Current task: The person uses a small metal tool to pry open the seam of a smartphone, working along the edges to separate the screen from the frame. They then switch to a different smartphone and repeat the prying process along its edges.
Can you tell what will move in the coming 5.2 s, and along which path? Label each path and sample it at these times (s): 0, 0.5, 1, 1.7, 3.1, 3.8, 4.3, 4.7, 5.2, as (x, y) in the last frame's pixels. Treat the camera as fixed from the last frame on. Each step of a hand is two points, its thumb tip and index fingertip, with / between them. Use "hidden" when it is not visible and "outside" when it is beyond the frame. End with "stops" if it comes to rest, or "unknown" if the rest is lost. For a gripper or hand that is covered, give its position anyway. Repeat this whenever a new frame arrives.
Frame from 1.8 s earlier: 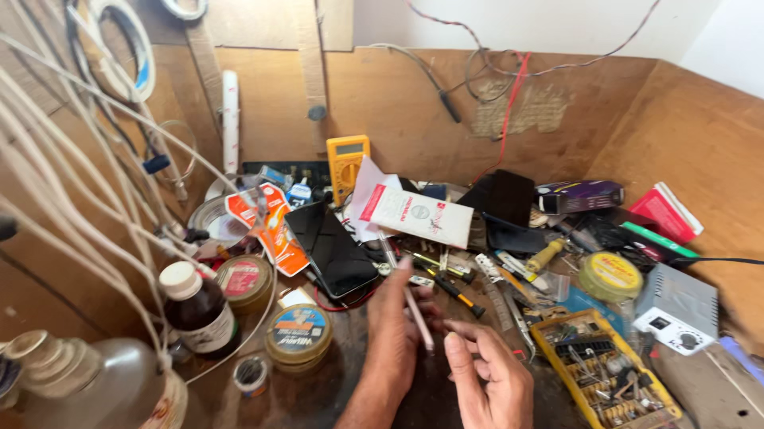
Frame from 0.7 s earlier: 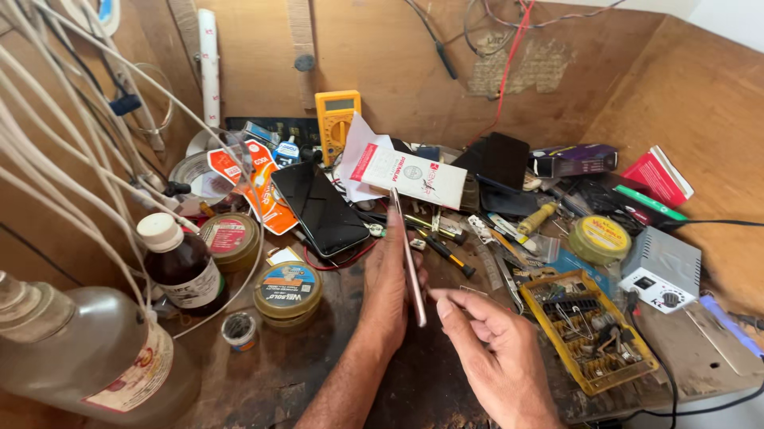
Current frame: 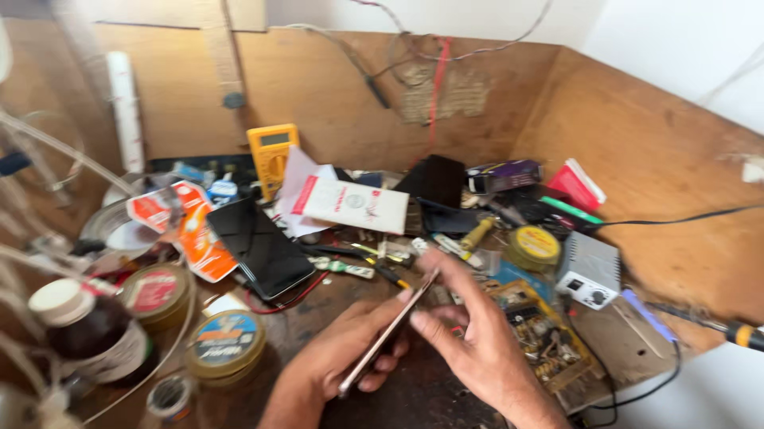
rose-gold smartphone: (388, 334) (390, 318) (381, 307) (370, 319) (379, 295) (411, 304) (381, 305) (369, 303) (373, 306)
small metal pry tool with blue and yellow handle: (456, 249) (456, 249) (456, 249) (453, 247) (460, 253) (466, 246) (462, 265) (423, 340) (398, 301)
left hand: (403, 295)/(410, 329) (328, 256)/(390, 297) (334, 250)/(349, 256) (345, 255)/(342, 256) (325, 250)/(331, 247) (345, 262)/(405, 285) (372, 256)/(401, 289) (329, 253)/(367, 279) (331, 255)/(372, 281)
right hand: (421, 318)/(432, 259) (438, 326)/(447, 305) (397, 328)/(409, 323) (456, 241)/(460, 236) (461, 255)/(458, 258) (449, 283)/(445, 269) (476, 256)/(454, 276) (420, 342)/(413, 344) (391, 300)/(389, 287)

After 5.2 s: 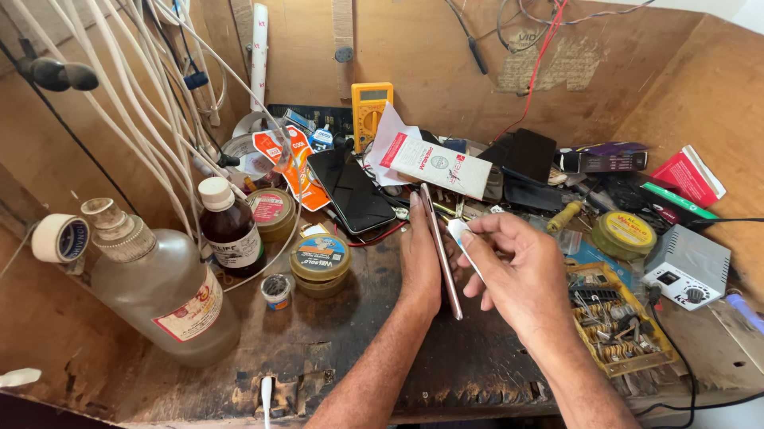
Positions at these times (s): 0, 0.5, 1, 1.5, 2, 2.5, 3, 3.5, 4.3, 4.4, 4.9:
small metal pry tool with blue and yellow handle: (468, 247) (456, 238) (455, 239) (453, 238) (460, 254) (458, 261) (455, 262) (472, 281) (476, 304) stops
left hand: (411, 198)/(444, 229) (413, 198)/(452, 223) (415, 202)/(452, 236) (413, 204)/(451, 233) (413, 201)/(445, 216) (413, 204)/(448, 238) (412, 204)/(443, 240) (413, 201)/(443, 233) (409, 204)/(441, 232) (407, 204)/(442, 231) (407, 204)/(442, 244)
right hand: (465, 239)/(463, 231) (456, 236)/(458, 221) (456, 239)/(453, 232) (457, 240)/(453, 231) (463, 253)/(457, 250) (458, 262)/(457, 254) (453, 262)/(452, 251) (468, 273)/(461, 266) (462, 298)/(466, 281) (460, 296)/(463, 280) (468, 297)/(463, 295)

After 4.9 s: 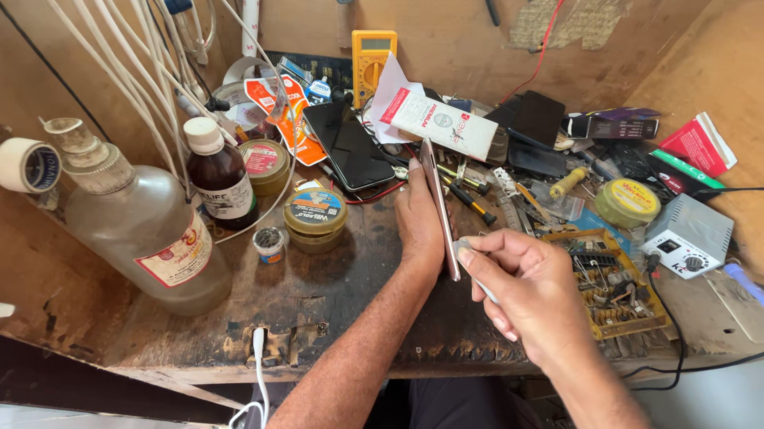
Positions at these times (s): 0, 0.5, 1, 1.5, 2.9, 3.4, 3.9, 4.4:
rose-gold smartphone: (442, 210) (445, 212) (453, 222) (463, 227) (460, 179) (449, 180) stops
small metal pry tool with blue and yellow handle: (474, 269) (480, 273) (477, 220) (486, 191) (513, 164) (502, 183) (498, 194) (494, 173)
left hand: (408, 161)/(442, 205) (413, 160)/(438, 191) (432, 166)/(454, 203) (440, 169)/(465, 206) (491, 193)/(448, 119) (478, 202)/(428, 127) (470, 206)/(426, 133) (473, 208)/(423, 126)
right hand: (468, 257)/(462, 254) (473, 256)/(465, 254) (473, 202)/(467, 200) (476, 171)/(474, 174) (515, 160)/(513, 155) (504, 185)/(506, 175) (498, 176)/(492, 168) (499, 170)/(495, 169)

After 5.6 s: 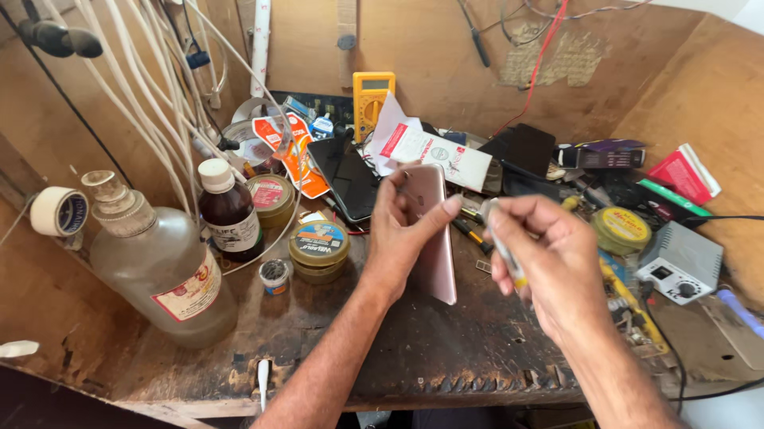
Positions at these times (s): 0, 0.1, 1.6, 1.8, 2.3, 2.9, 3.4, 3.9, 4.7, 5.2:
rose-gold smartphone: (432, 235) (432, 243) (423, 254) stops
small metal pry tool with blue and yellow handle: (503, 245) (484, 257) (420, 216) (418, 221) (424, 218) (442, 256) (429, 233) (430, 248) (445, 269) (449, 289)
left hand: (453, 205)/(422, 169) (422, 185)/(426, 176) (388, 192)/(409, 214) (386, 191)/(408, 215) (390, 193)/(406, 211) (391, 192)/(411, 218) (392, 191)/(409, 215) (391, 193)/(411, 217) stops
right hand: (494, 215)/(488, 214) (473, 230)/(468, 226) (421, 215)/(420, 214) (415, 218)/(417, 220) (415, 221)/(416, 214) (427, 237)/(426, 236) (429, 234)/(429, 232) (428, 249)/(427, 246) (433, 252)/(429, 249) (437, 264)/(433, 259)

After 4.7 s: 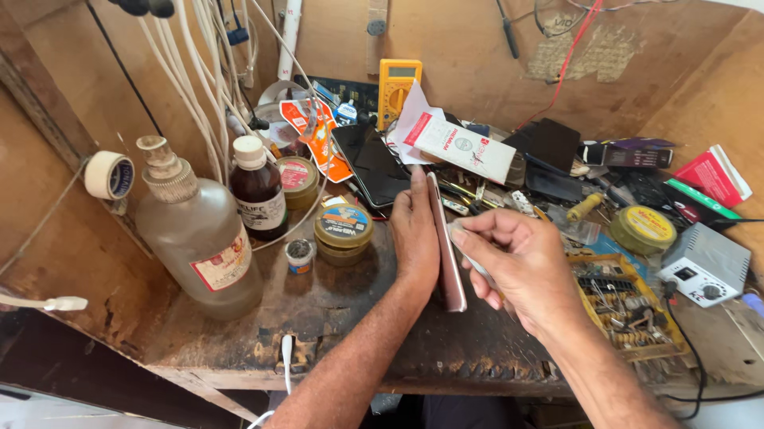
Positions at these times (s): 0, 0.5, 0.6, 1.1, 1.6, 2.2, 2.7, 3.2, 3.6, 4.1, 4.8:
rose-gold smartphone: (446, 243) (446, 244) (445, 244) (442, 241) (446, 252) (453, 253) (473, 264) (472, 233) (465, 242) stops
small metal pry tool with blue and yellow handle: (469, 253) (472, 273) (476, 279) (466, 261) (474, 261) (473, 232) (536, 212) (507, 233) (459, 203) (446, 198) (446, 203)
left hand: (417, 174)/(433, 204) (417, 174)/(435, 207) (417, 175)/(435, 210) (414, 174)/(430, 207) (421, 178)/(440, 208) (427, 179)/(446, 207) (449, 197)/(458, 219) (443, 153)/(455, 167) (429, 164)/(439, 191) (420, 170)/(431, 190) (422, 171)/(434, 192)
right hand: (458, 235)/(453, 232) (462, 247)/(456, 243) (462, 251)/(458, 251) (455, 260)/(459, 249) (460, 237)/(459, 240) (461, 217)/(466, 221) (539, 200)/(541, 197) (500, 215)/(495, 212) (461, 202)/(459, 200) (446, 199)/(449, 193) (439, 192)/(441, 194)

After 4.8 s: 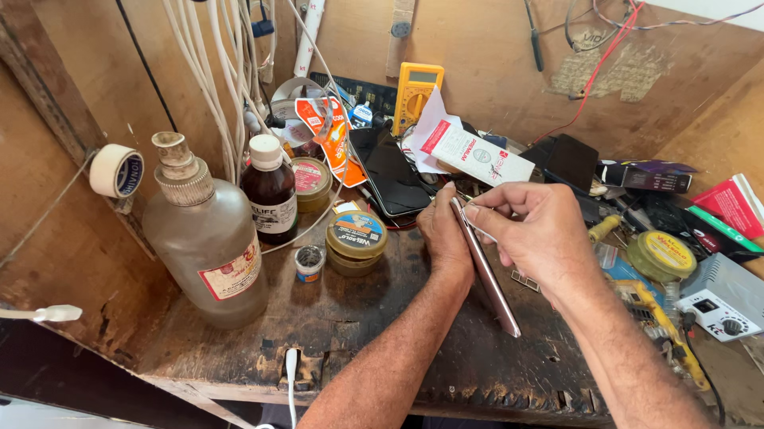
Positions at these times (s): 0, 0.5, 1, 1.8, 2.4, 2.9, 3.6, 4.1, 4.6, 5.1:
rose-gold smartphone: (486, 268) (489, 269) (490, 266) (493, 268) (485, 266) (478, 267) (479, 266) (479, 266) (481, 266) (472, 254)
small metal pry tool with blue and yellow handle: (476, 225) (477, 212) (503, 229) (498, 241) (494, 250) (492, 272) (518, 310) (529, 337) (536, 342) (563, 393)
left hand: (447, 186)/(458, 210) (445, 187)/(465, 211) (449, 188)/(467, 214) (447, 188)/(464, 214) (447, 189)/(466, 211) (444, 190)/(461, 210) (444, 190)/(462, 212) (448, 189)/(464, 212) (444, 190)/(461, 211) (413, 183)/(433, 207)
right hand: (470, 213)/(471, 214) (473, 211)/(474, 202) (478, 208)/(481, 214) (475, 205)/(479, 202) (492, 248)/(494, 252) (489, 267)/(490, 273) (504, 294)/(504, 302) (510, 313)/(508, 322) (517, 319)/(513, 314) (580, 310)/(530, 333)

